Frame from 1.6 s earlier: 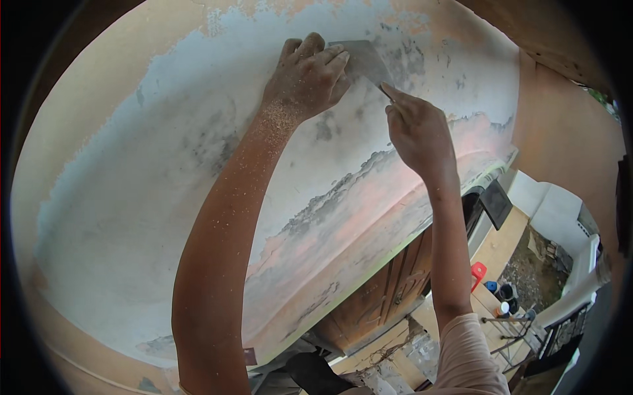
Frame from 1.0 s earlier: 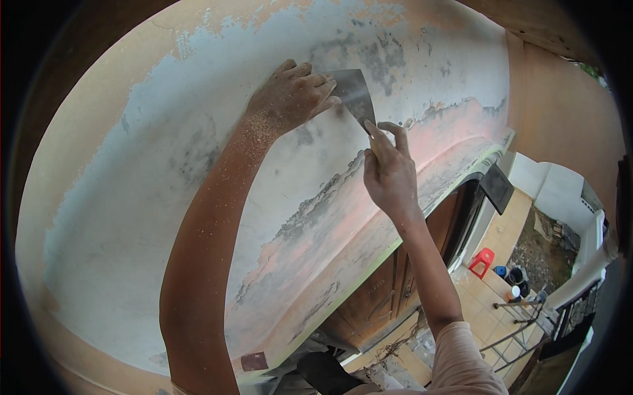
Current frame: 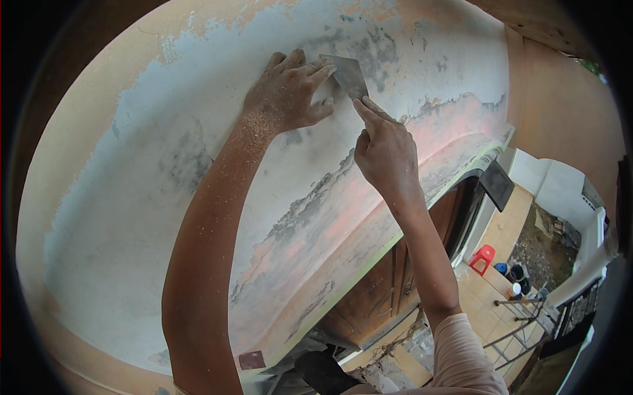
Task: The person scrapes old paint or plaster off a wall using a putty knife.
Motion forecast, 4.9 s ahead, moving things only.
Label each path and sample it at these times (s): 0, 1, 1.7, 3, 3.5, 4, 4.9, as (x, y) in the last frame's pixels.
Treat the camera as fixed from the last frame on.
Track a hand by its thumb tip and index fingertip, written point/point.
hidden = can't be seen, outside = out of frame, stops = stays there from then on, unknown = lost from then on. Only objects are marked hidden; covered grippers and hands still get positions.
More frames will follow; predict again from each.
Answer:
metal putty knife: (356, 87) (362, 82) (362, 86) (355, 80) (356, 83) (329, 41) (333, 39)
left hand: (322, 102)/(328, 65) (324, 102)/(332, 62) (325, 103)/(331, 66) (326, 99)/(329, 62) (323, 100)/(330, 60) (300, 66)/(298, 27) (307, 60)/(300, 25)
right hand: (371, 131)/(361, 104) (381, 120)/(370, 100) (378, 120)/(370, 103) (374, 115)/(364, 101) (378, 114)/(368, 99) (353, 76)/(340, 60) (356, 71)/(345, 59)

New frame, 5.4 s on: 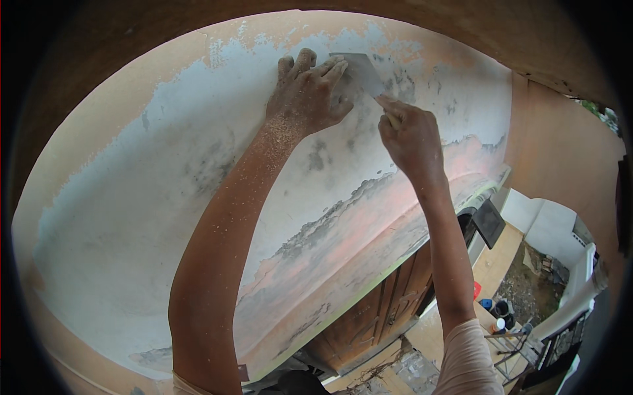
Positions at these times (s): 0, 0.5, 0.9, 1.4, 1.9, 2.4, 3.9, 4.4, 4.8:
left hand: (339, 98)/(339, 63) (341, 98)/(340, 63) (340, 91)/(337, 56) (341, 90)/(336, 55) (340, 89)/(336, 58) (336, 84)/(333, 53) (333, 90)/(334, 55) (341, 94)/(342, 52) (340, 90)/(340, 51)
right hand: (389, 116)/(379, 100) (387, 115)/(378, 101) (387, 109)/(378, 94) (387, 108)/(380, 93) (388, 109)/(380, 95) (383, 108)/(373, 94) (382, 107)/(374, 91) (390, 104)/(383, 89) (389, 102)/(382, 87)

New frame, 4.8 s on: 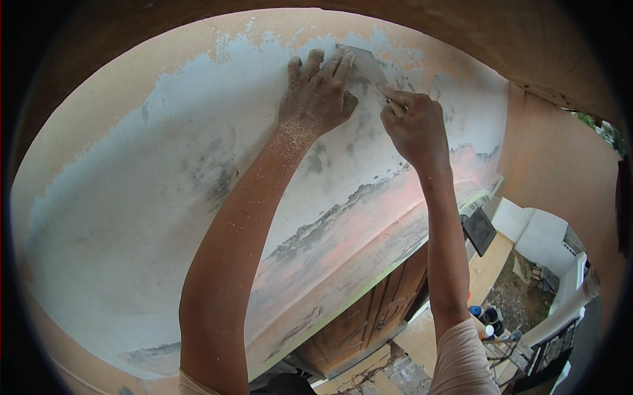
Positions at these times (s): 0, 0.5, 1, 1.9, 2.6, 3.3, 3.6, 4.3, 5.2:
metal putty knife: (375, 76) (374, 76) (373, 72) (375, 71) (373, 69) (369, 64) (372, 67) (365, 67) (420, 259)
left hand: (344, 93)/(346, 54) (343, 89)/(344, 53) (344, 91)/(344, 51) (343, 88)/(345, 50) (343, 86)/(342, 49) (341, 84)/(339, 46) (343, 86)/(342, 51) (333, 81)/(337, 50) (335, 65)/(323, 26)
right hand: (393, 108)/(387, 92) (392, 107)/(385, 93) (391, 105)/(384, 90) (394, 104)/(385, 89) (393, 102)/(385, 87) (387, 97)/(380, 80) (392, 103)/(384, 87) (383, 101)/(376, 85) (417, 268)/(435, 246)

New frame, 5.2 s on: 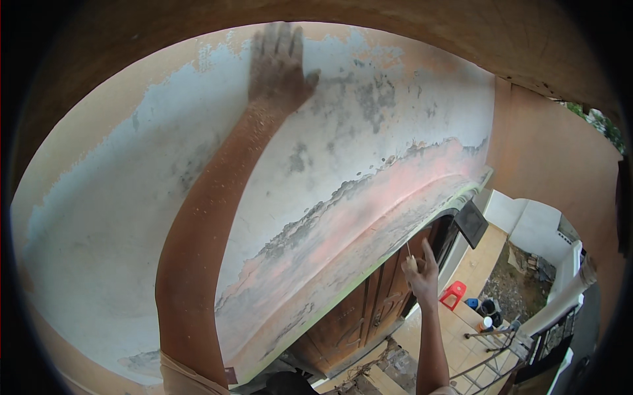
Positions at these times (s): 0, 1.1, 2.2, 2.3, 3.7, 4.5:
metal putty knife: (409, 253) (336, 158) (315, 94) (314, 96) (322, 84) (313, 80)
left hand: (317, 68)/(304, 31) (275, 142)/(278, 114) (292, 97)/(290, 73) (292, 96)/(290, 73) (285, 100)/(292, 63) (285, 99)/(289, 61)
right hand: (406, 262)/(424, 240) (346, 201)/(350, 174) (328, 129)/(322, 110) (328, 129)/(322, 110) (335, 111)/(327, 98) (333, 112)/(325, 98)

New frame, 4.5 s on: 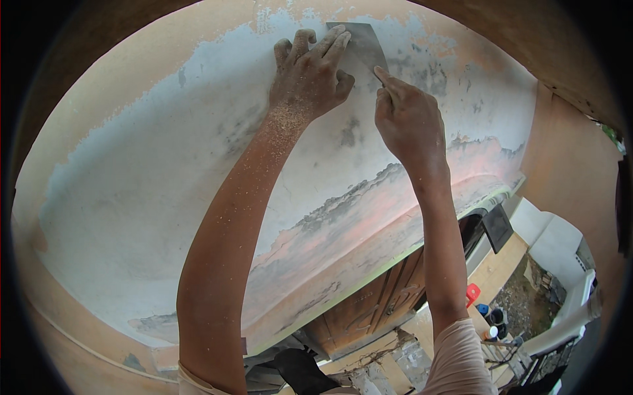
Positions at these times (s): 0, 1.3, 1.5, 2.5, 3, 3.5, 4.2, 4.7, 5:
metal putty knife: (371, 56) (377, 58) (385, 56) (386, 56) (384, 52) (376, 49) (370, 48) (366, 52) (367, 58)
left hand: (338, 72)/(346, 35) (343, 78)/(353, 35) (347, 81)/(358, 37) (350, 85)/(358, 36) unknown
right hand: (391, 91)/(381, 76) (398, 92)/(388, 79) (402, 90)/(393, 75) (405, 84)/(393, 71) (403, 83)/(393, 71) (396, 83)/(386, 72) (391, 80)/(382, 66) (387, 83)/(377, 69) (384, 89)/(374, 77)

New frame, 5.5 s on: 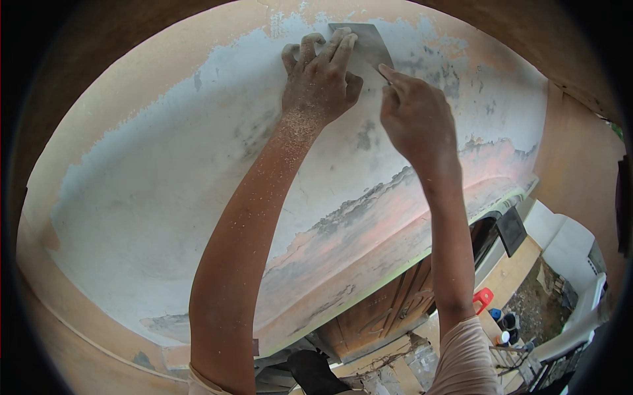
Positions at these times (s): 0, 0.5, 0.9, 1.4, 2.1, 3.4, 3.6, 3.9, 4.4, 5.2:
metal putty knife: (377, 54) (375, 52) (382, 58) (386, 53) (392, 52) (400, 52) (402, 53) (384, 47) (379, 49) (384, 53)
left hand: (344, 74)/(350, 39) (344, 80)/(349, 38) (344, 84)/(351, 37) (353, 90)/(361, 40) (359, 93)/(366, 40) (367, 87)/(378, 39) (366, 85)/(376, 37) (351, 79)/(360, 36) (347, 74)/(352, 33) (353, 78)/(357, 31)
right hand: (394, 88)/(386, 76) (395, 85)/(386, 70) (398, 88)/(389, 73) (405, 85)/(396, 71) (412, 81)/(400, 67) (422, 81)/(410, 68) (421, 83)/(409, 72) (404, 80)/(395, 70) stops

